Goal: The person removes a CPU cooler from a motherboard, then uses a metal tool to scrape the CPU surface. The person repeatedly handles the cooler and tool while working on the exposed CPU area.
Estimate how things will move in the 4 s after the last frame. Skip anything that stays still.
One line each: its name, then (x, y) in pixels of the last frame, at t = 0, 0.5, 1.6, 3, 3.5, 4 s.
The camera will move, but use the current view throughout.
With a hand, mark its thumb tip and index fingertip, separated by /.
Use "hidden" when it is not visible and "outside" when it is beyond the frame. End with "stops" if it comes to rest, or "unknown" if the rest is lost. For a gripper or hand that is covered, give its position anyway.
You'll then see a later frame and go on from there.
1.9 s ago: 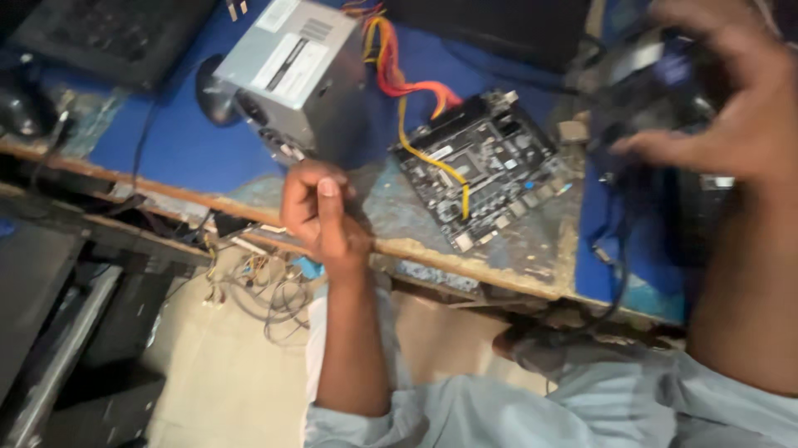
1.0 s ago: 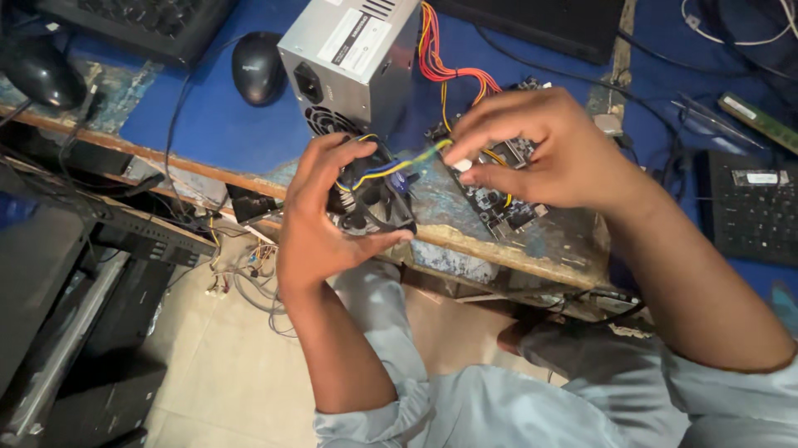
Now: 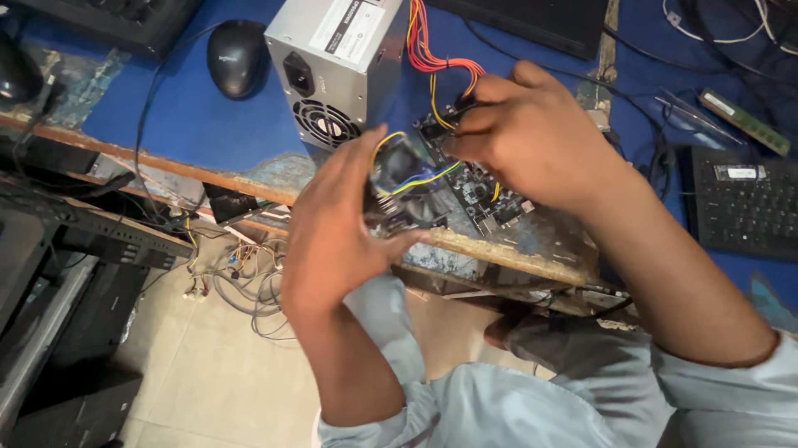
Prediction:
black CPU cooler fan with purple label: (409, 187) (422, 193) (389, 198) (422, 171) (415, 174) (416, 177)
left hand: (426, 236)/(379, 122) (429, 248)/(381, 142) (414, 244)/(373, 157) (466, 208)/(413, 127) (447, 224)/(409, 130) (442, 233)/(413, 130)
right hand: (482, 173)/(459, 156) (455, 153)/(450, 146) (478, 140)/(447, 133) (480, 150)/(458, 146) (491, 151)/(466, 139) (478, 144)/(461, 131)

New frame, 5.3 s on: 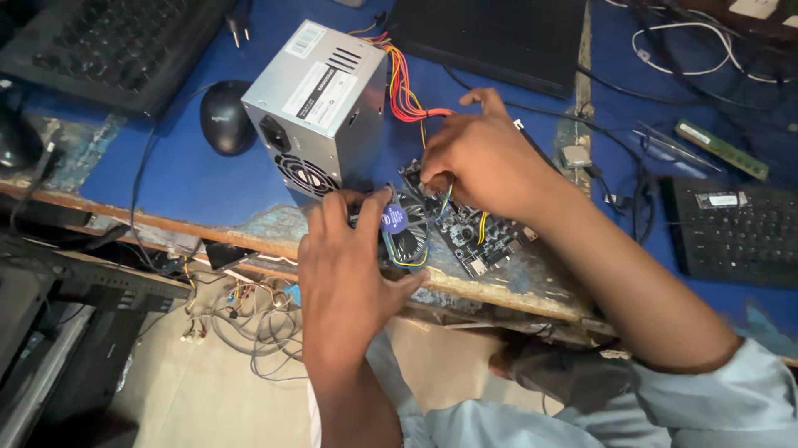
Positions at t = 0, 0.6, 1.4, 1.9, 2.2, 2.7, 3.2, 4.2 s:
gray metal power supply: (317, 109) (317, 109) (317, 109) (317, 109) (317, 109) (345, 67) (420, 57) (458, 64)
black power cord: hidden hidden (574, 359) (758, 441) outside (709, 123) (670, 135) (632, 75)
left hand: (420, 278)/(383, 190) (420, 278)/(385, 191) (430, 290)/(408, 307) (366, 235)/(330, 178) (358, 189)/(224, 102) (350, 77)/outside (446, 27)/outside (510, 44)/(481, 10)
right hand: (446, 188)/(440, 190) (434, 188)/(429, 197) (553, 356)/(566, 364) (732, 356)/(751, 333) (755, 198)/(792, 147) (620, 111)/(628, 75) (598, 128)/(594, 88) (580, 95)/(574, 87)

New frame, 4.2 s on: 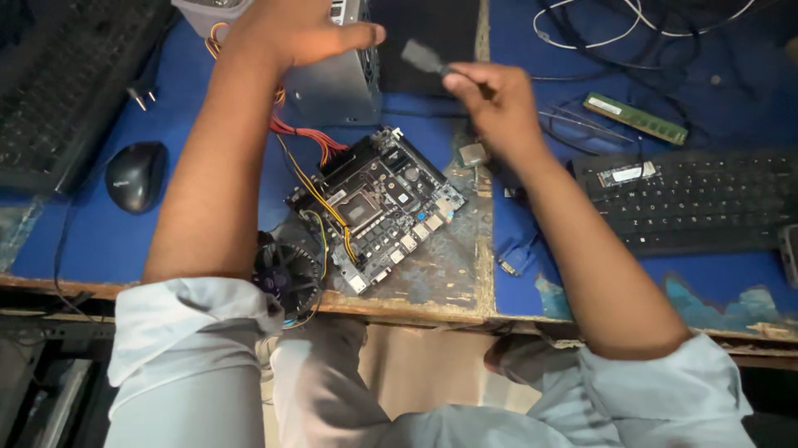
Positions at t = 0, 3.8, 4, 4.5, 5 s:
gray metal power supply: (334, 68) (309, 72) stops
black power cord: (430, 60) (378, 77) stops
metal tweezers: (589, 127) (589, 127) (576, 99) (558, 75) (519, 21)
left hand: (368, 40)/(342, 9) (416, 142)/(405, 95) (327, 246)/(325, 233) (161, 201)/(173, 203) (213, 165)/(228, 174)
right hand: (452, 77)/(451, 69) (618, 98)/(626, 77) (605, 107)/(620, 81) (661, 65)/(678, 45) outside

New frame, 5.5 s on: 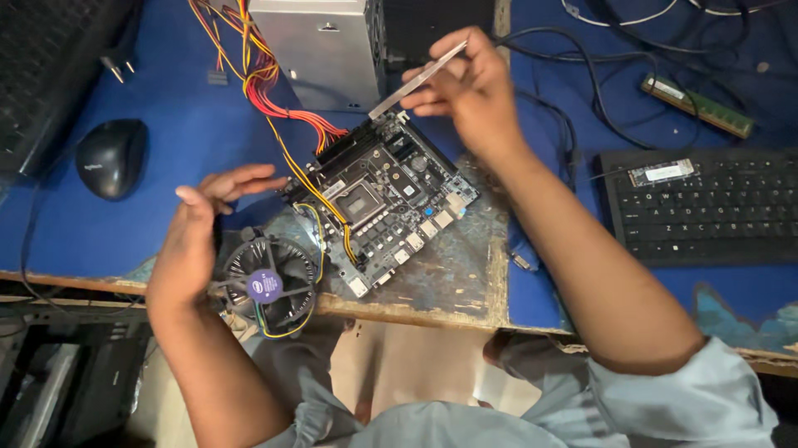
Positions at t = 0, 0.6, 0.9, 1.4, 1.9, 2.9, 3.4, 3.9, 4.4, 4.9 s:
metal tweezers: (418, 80) (421, 81) (421, 80) (421, 78) (423, 83) (414, 90) (417, 77) (415, 77) (390, 88) (388, 89)
left hand: (183, 186)/(264, 169) (178, 198)/(265, 184) (177, 201)/(265, 184) (179, 199)/(265, 184) (187, 203)/(269, 185) (186, 200)/(268, 185) (189, 202)/(269, 184) stops
right hand: (433, 67)/(441, 49) (432, 65)/(441, 51) (433, 65)/(441, 51) (435, 64)/(442, 49) (432, 67)/(443, 52) (428, 71)/(433, 61) (425, 74)/(427, 39) (425, 74)/(428, 21) (404, 94)/(392, 44) (404, 97)/(385, 56)

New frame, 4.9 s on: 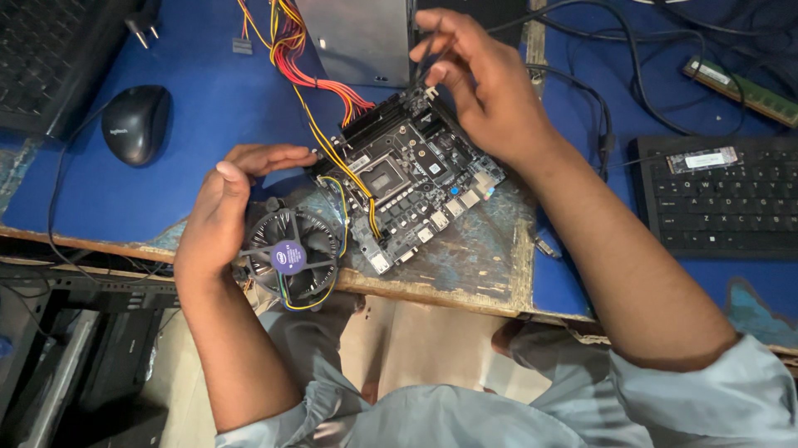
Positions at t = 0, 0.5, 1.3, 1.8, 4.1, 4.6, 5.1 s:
black power cord: (430, 37) (430, 37) (430, 37) (430, 37) (476, 33) hidden hidden
metal tweezers: (426, 60) (417, 71) (444, 41) (584, 80) (626, 105) stops
right hand: (442, 69)/(426, 22) (425, 78)/(416, 47) (450, 53)/(446, 40) (599, 94)/(606, 73) (507, 62)/(498, 51) (595, 23)/(590, 7) (474, 83)/(486, 75)

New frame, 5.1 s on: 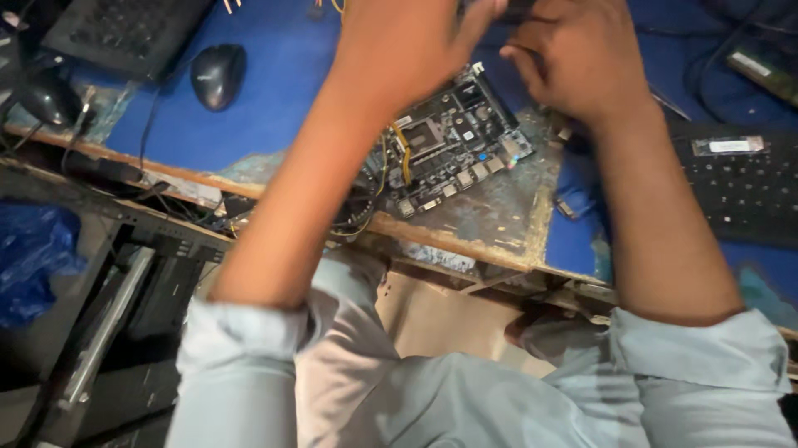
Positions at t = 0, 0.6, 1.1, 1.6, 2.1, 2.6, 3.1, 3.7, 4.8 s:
black CPU cooler fan with purple label: (362, 199) (319, 161) (338, 129) (358, 144) (363, 145) (368, 152) (363, 156) (349, 163) (347, 162)
square silver CPU chip: (553, 94) (553, 94) (553, 94) (553, 94) (553, 94) (556, 93) (558, 92) (428, 113) (405, 124)
right hand: (515, 57)/(527, 51) (523, 58)/(534, 47) (481, 112)/(473, 98) (468, 132)/(439, 115) (457, 114)/(431, 100) (513, 92)/(483, 62) (580, 117)/(565, 77) (450, 143)/(433, 104) (428, 147)/(409, 114)

